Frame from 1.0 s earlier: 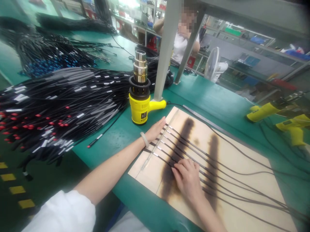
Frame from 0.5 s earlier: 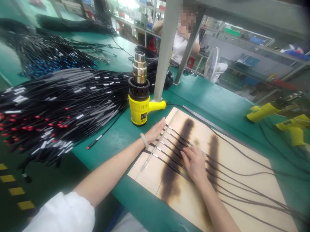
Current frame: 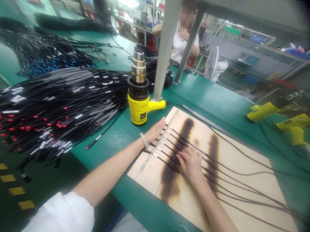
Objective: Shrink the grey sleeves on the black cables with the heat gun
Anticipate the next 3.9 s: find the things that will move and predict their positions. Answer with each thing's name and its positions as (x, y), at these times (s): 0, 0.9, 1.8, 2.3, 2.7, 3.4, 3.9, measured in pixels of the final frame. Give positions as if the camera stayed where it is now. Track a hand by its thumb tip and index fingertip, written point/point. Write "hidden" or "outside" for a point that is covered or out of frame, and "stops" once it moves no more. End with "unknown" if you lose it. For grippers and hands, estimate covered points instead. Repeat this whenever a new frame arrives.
yellow heat gun: (139, 102) (139, 102) (139, 102) (135, 98) (150, 87) (259, 123) (246, 110)
left hand: (164, 122)/(166, 117) (165, 122)/(166, 117) (165, 121)/(163, 112) (141, 109)/(123, 91) (156, 105)/(150, 85) (267, 108)/(299, 129) (158, 118)/(155, 113)
right hand: (179, 154)/(178, 156) (185, 142)/(184, 140) (203, 150)/(201, 147) (252, 191)/(243, 185) outside/(302, 208) (248, 158)/(239, 118) (217, 125)/(235, 116)

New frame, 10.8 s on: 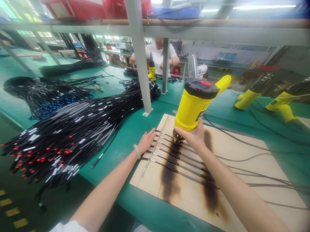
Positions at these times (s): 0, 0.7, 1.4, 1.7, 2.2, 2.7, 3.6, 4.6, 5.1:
yellow heat gun: (192, 109) (191, 110) (191, 109) (191, 109) (193, 106) (194, 108) (201, 118) (197, 114) (195, 114)
right hand: (176, 129)/(190, 117) (175, 129)/(189, 114) (175, 129)/(187, 115) (175, 128)/(188, 114) (177, 124)/(191, 112) (177, 127)/(191, 115) (181, 139)/(193, 123) (177, 136)/(190, 122) (176, 136)/(189, 121)

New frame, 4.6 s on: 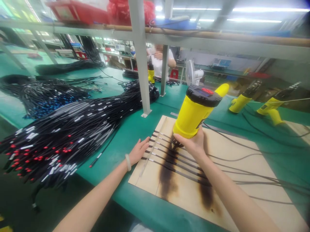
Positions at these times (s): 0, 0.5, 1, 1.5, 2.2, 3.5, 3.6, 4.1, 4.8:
yellow heat gun: (194, 115) (193, 115) (192, 115) (191, 116) (191, 117) (200, 124) (199, 124) (197, 123) (193, 120)
right hand: (175, 135)/(188, 122) (174, 135)/(187, 121) (173, 136)/(186, 122) (172, 136)/(185, 122) (173, 137)/(186, 122) (179, 146)/(192, 129) (179, 146)/(193, 128) (176, 145)/(187, 130) (172, 141)/(182, 129)

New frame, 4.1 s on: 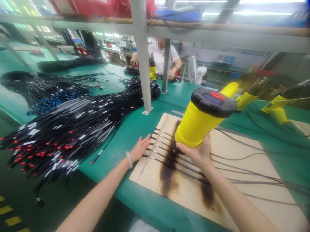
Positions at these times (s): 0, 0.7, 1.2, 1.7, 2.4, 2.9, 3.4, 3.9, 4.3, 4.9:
yellow heat gun: (200, 121) (195, 118) (193, 117) (193, 118) (193, 119) (201, 122) (205, 129) (203, 133) (201, 130) (198, 127)
left hand: (150, 141)/(151, 135) (150, 141)/(152, 135) (150, 141)/(152, 135) (150, 141)/(152, 135) (150, 141)/(152, 135) (150, 141)/(151, 135) (150, 141)/(152, 135) (144, 149)/(143, 142) (145, 154)/(147, 145) (145, 154)/(147, 145)
right hand: (177, 143)/(188, 127) (173, 139)/(184, 127) (173, 139)/(183, 127) (172, 141)/(185, 126) (172, 142)/(186, 127) (178, 145)/(188, 129) (181, 152)/(192, 137) (180, 156)/(192, 140) (177, 153)/(189, 138) (174, 152)/(185, 135)

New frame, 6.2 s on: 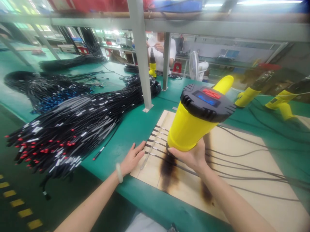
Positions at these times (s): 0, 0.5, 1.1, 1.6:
yellow heat gun: (193, 123) (191, 123) (200, 126) (206, 135)
right hand: (169, 148)/(183, 131) (169, 149)/(184, 129) (175, 151)/(187, 135) (178, 161)/(189, 144)

